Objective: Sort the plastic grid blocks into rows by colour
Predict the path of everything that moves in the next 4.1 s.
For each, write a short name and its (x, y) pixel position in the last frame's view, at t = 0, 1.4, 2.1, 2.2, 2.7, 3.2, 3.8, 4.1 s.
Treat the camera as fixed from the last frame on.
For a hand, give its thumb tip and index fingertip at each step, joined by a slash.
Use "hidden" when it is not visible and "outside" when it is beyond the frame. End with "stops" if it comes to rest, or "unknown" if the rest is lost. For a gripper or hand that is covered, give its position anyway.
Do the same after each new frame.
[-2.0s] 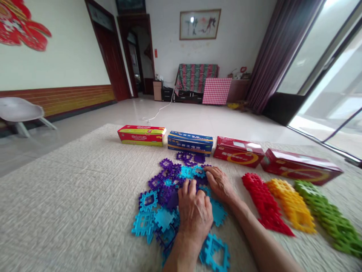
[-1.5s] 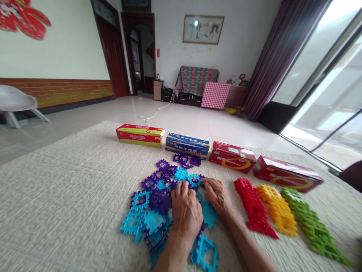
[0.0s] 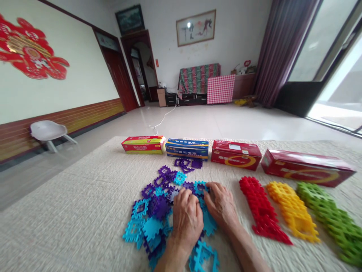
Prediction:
purple open grid block: hidden (200, 200) (196, 198) (197, 199) (194, 202) (213, 188) (214, 196) (214, 195)
purple open grid block: (189, 187) (190, 190) (190, 191) (190, 191) (183, 192) (186, 192) (190, 193) (191, 195)
left hand: (195, 201)/(199, 206) (191, 197)/(194, 189) (193, 197)/(195, 195) (193, 196)/(195, 194) (184, 189)/(186, 189) (187, 189)/(189, 191) (191, 192)/(191, 187) (192, 193)/(193, 188)
right hand: (206, 191)/(204, 186) (203, 189)/(204, 181) (197, 191)/(199, 182) (197, 191)/(199, 181) (193, 195)/(193, 184) (209, 188)/(207, 179) (224, 205)/(208, 189) (224, 205)/(209, 188)

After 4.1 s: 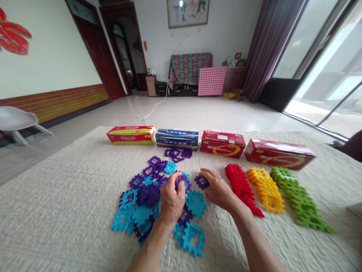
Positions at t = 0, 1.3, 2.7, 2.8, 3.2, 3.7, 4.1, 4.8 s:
purple open grid block: (181, 182) (187, 178) (205, 174) (205, 175) stops
solid light blue block: (195, 202) (195, 202) (195, 202) (195, 202) (195, 202) (196, 196) (186, 193) (172, 182)
light blue square frame block: (193, 239) (193, 239) (193, 239) (193, 239) (193, 239) (193, 239) (186, 234) (169, 217)
left hand: (182, 180)/(183, 175) (182, 178)/(183, 177) (181, 180)/(182, 177) (180, 180)/(182, 177) (200, 202)/(202, 188) (191, 203)/(197, 184) (193, 241)/(199, 220) (203, 229)/(210, 224)
right hand: (210, 189)/(198, 175) (190, 179)/(187, 173) (212, 183)/(203, 167) (212, 184)/(203, 169) (210, 184)/(202, 170) stops

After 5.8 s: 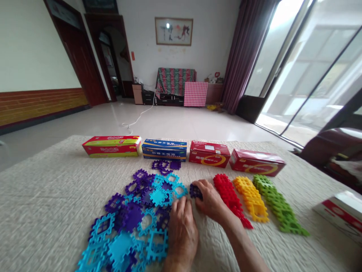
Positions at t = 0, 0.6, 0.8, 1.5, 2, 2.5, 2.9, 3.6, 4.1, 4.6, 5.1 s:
purple open grid block: (195, 193) (198, 183) stops
purple open grid block: (196, 190) (198, 181) stops
solid purple block: (175, 165) (175, 165) (175, 165) (175, 165) (175, 165) (175, 165) (175, 165) (175, 165) (175, 165) (175, 164) (189, 165)
left hand: (185, 212)/(191, 199) (186, 213)/(193, 203) (185, 212)/(192, 201) (175, 198)/(181, 188) (178, 204)/(182, 196) (177, 204)/(182, 197) (177, 203)/(181, 196) (173, 203)/(177, 200) (171, 200)/(175, 197) (163, 196)/(171, 188) (168, 195)/(176, 190)
right hand: (201, 199)/(192, 185) (202, 188)/(194, 178) (201, 189)/(190, 175) (189, 192)/(179, 186) (197, 189)/(191, 177) (201, 188)/(193, 175) (199, 187)/(192, 175) (196, 187)/(189, 176) (177, 195)/(169, 193) (179, 173)/(173, 169) (192, 173)/(188, 170)

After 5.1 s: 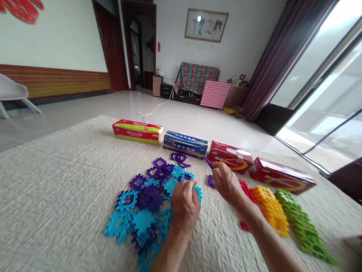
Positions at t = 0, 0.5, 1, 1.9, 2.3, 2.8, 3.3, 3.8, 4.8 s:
solid purple block: (209, 163) (215, 210) (216, 211) (215, 179) (214, 179) (213, 180) (212, 180) (210, 181) (205, 183)
light blue open grid block: (188, 177) (188, 177) (188, 177) (188, 177) (188, 177) (188, 177) (188, 177) (190, 176) (216, 180)
left hand: (190, 186)/(197, 183) (203, 196)/(211, 194) (201, 197)/(207, 193) (199, 197)/(205, 192) (199, 197)/(205, 192) (199, 197)/(206, 193) (198, 193)/(205, 189) (175, 181)/(181, 177) (176, 181)/(181, 177)
right hand: (214, 171)/(210, 167) (224, 207)/(216, 198) (220, 223)/(215, 205) (217, 186)/(213, 171) (215, 186)/(210, 172) (216, 186)/(209, 172) (214, 187)/(207, 172) (193, 181)/(187, 169) (222, 183)/(217, 181)

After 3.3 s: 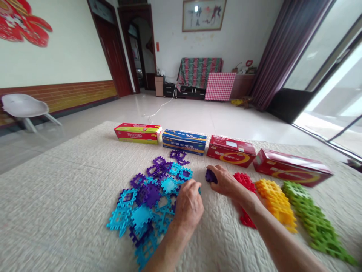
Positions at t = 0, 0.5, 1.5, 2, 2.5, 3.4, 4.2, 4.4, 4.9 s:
solid purple block: (211, 176) (209, 177) (203, 179) (201, 177) (194, 171) (196, 171) stops
light blue open grid block: (186, 174) (187, 173) (215, 175) hidden hidden (217, 179) stops
light blue lattice block: hidden hidden hidden hidden hidden (197, 196) (216, 198) (226, 184) (227, 179)
left hand: (194, 189)/(202, 185) (171, 178)/(177, 174) (173, 178)/(178, 174) (173, 178)/(179, 174) (168, 177)/(175, 171) (182, 178)/(190, 176) (212, 203)/(216, 193) (222, 189)/(220, 180) (224, 186)/(219, 179)
right hand: (213, 182)/(206, 168) (190, 178)/(184, 166) (221, 179)/(215, 176) (205, 185)/(199, 172) (195, 174)/(188, 158) (209, 196)/(204, 200) (233, 210)/(228, 203) (240, 207)/(233, 199) (240, 204)/(233, 197)

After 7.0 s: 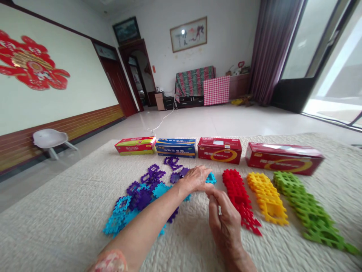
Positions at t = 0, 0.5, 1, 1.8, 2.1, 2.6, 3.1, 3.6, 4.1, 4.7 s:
solid light blue block: (161, 190) (161, 190) (161, 190) (159, 180) (163, 180) (205, 173) (208, 174) stops
left hand: (212, 186)/(211, 176) (179, 175)/(182, 172) (157, 199)/(164, 192) (155, 181)/(163, 178) (160, 182)/(169, 172) (200, 171)/(207, 164) (211, 170)/(210, 165) (212, 174)/(210, 170) (169, 154)/(175, 153) (145, 193)/(151, 184)
right hand: (212, 198)/(205, 193) (202, 201)/(198, 197) (207, 232)/(198, 214) (210, 238)/(201, 217) (210, 239)/(202, 218) (212, 241)/(202, 217) (213, 243)/(201, 217) (213, 244)/(201, 216) (210, 241)/(201, 217) (209, 237)/(202, 217)

